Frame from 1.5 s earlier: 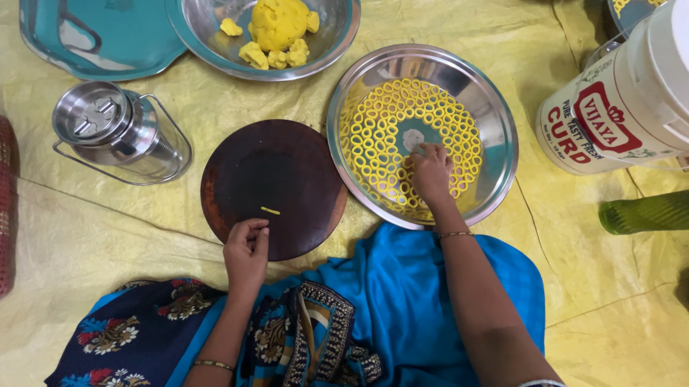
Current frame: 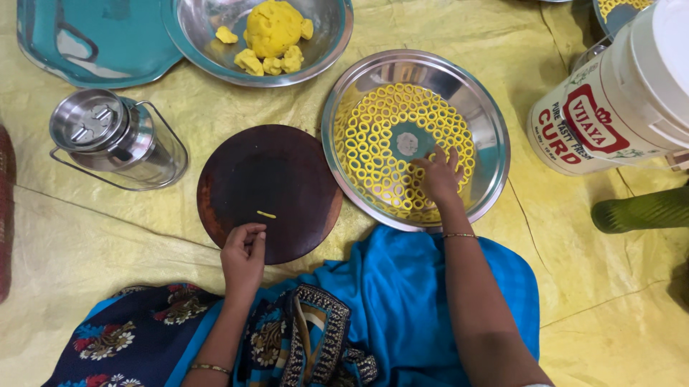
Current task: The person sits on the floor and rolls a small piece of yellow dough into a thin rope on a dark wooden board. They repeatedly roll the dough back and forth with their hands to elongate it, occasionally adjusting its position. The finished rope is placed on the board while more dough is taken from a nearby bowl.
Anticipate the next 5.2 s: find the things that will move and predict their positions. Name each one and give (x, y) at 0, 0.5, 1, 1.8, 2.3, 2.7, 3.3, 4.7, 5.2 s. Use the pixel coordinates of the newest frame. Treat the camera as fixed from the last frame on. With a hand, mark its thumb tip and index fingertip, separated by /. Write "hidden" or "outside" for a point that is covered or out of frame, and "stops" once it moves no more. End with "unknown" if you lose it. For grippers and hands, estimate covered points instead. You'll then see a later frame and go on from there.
small thin yellow dough strip: (266, 214) (266, 214) (266, 214) (266, 214) (266, 214) (266, 214) (256, 224) (244, 215) (238, 212)
left hand: (262, 234)/(264, 228) (262, 234)/(264, 229) (263, 233)/(264, 229) (262, 234)/(264, 228) (263, 234)/(264, 229) (255, 231)/(257, 227) (221, 222)/(225, 218) (247, 210)/(251, 206) (231, 205)/(245, 202)
right hand: (428, 185)/(412, 165) (430, 180)/(417, 163) (430, 176)/(416, 158) (423, 177)/(411, 163) (423, 179)/(411, 163) (422, 171)/(417, 158) (271, 225)/(273, 206) (236, 53)/(239, 44) (248, 54)/(252, 51)

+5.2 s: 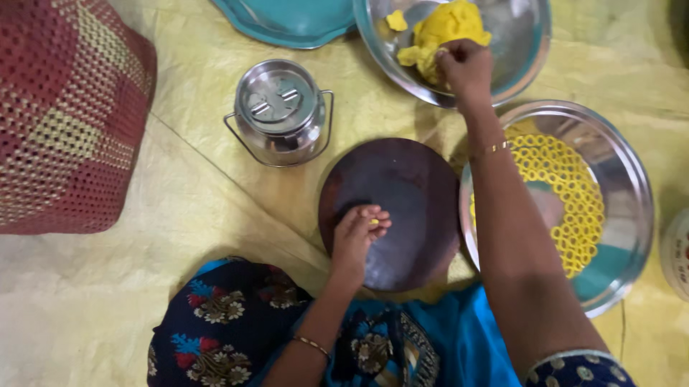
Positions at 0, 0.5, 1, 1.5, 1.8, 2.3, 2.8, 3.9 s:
piece of yellow dough: (442, 54) (397, 196) (397, 196) (382, 207) (396, 214) (376, 210) (388, 214) (392, 181)
left hand: (367, 211)/(378, 211) (366, 213)/(372, 206) (375, 219)/(375, 211) (352, 209)/(355, 193) (369, 215)/(357, 189) (332, 206)/(328, 190) (336, 205)/(332, 195) (338, 207)/(332, 196)
right hand: (440, 56)/(444, 54) (408, 217)/(410, 206) (403, 230)/(401, 217) (389, 212)/(380, 195) (401, 221)/(402, 201) (382, 213)/(374, 194) (406, 218)/(421, 188) (371, 132)/(407, 92)

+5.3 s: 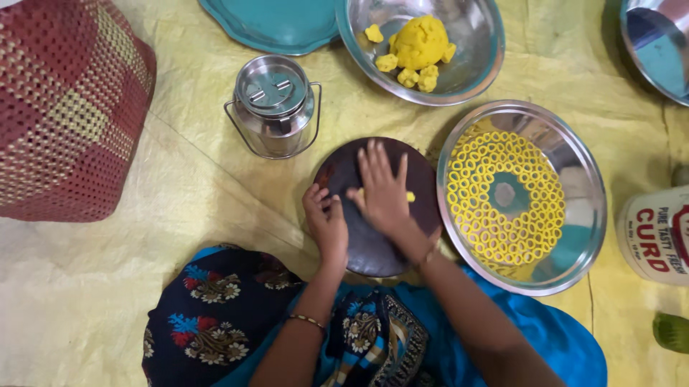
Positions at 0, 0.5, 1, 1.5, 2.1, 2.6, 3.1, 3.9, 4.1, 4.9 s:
steel can lid: (271, 86) (271, 86) (271, 86) (271, 86) (271, 86) (271, 86) (271, 86) (271, 86) (271, 86) (333, 102)
piece of yellow dough: (385, 196) (389, 228) (387, 174) (382, 237) (411, 247) (398, 243) (358, 227) (359, 224) (368, 218) (360, 236)
left hand: (337, 199)/(316, 185) (328, 197)/(317, 186) (322, 192)/(314, 185) (333, 194)/(328, 183) (390, 229)/(392, 225) (389, 227)/(384, 219) (353, 193)/(363, 197) (344, 190)/(366, 182) (347, 190)/(361, 179) (319, 188)/(329, 179)
right hand: (347, 191)/(364, 151) (349, 254)/(368, 214) (353, 149)/(374, 113) (373, 248)/(395, 211) (402, 240)/(402, 222) (398, 234)/(399, 221) (407, 215)/(405, 203) (390, 186)/(389, 175) (390, 161)/(389, 154) (349, 133)/(353, 134)

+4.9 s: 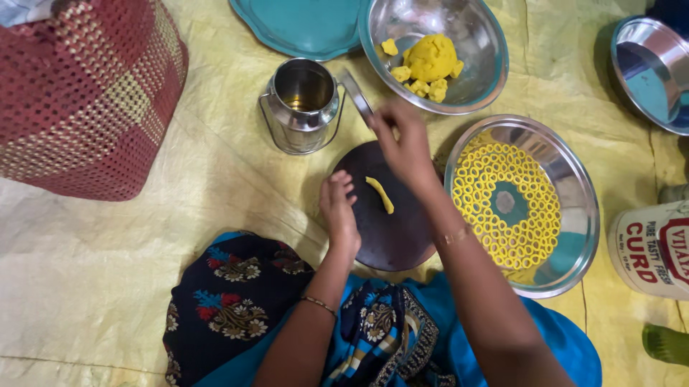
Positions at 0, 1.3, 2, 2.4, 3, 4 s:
steel can lid: (357, 97) (406, 169) (397, 166) (385, 163) (360, 154) (369, 154)
piece of yellow dough: (381, 193) (381, 193) (381, 193) (381, 193) (381, 193) (396, 207)
left hand: (336, 177)/(344, 171) (375, 177)/(385, 175) (386, 184)/(389, 185) (374, 180)/(378, 180) (353, 170)/(355, 168) (359, 171)/(362, 167)
right hand: (373, 122)/(377, 123) (434, 184)/(425, 174) (397, 201)/(413, 164) (457, 190)/(424, 162) (380, 224)/(392, 195) (395, 206)/(384, 186)

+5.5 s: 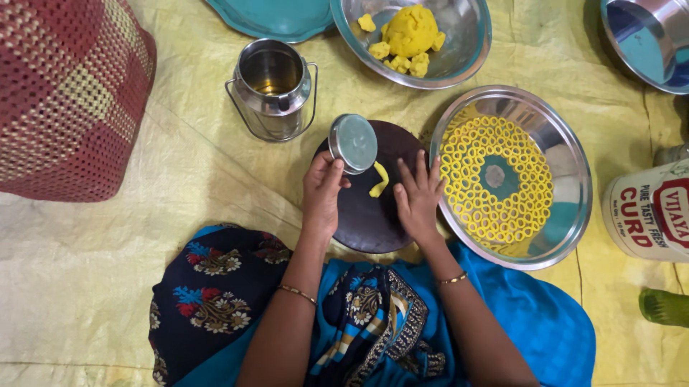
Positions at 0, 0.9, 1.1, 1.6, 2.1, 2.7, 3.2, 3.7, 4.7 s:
steel can lid: (353, 143) (274, 67) stops
piece of yellow dough: (382, 180) (378, 175) (378, 176) (377, 163) (377, 151) (382, 210) (375, 147) (372, 208) (371, 214)
left hand: (341, 160)/(345, 158) (276, 93)/(279, 89) (303, 113)/(295, 91) (334, 199)/(311, 168) stops
right hand: (393, 186)/(398, 163) (361, 191)/(373, 162) (373, 176)/(385, 150) (352, 225)/(364, 190) (367, 124)/(389, 91) (349, 235)/(365, 198) (360, 119)/(383, 86) (361, 235)/(376, 196) (359, 230)/(373, 191)

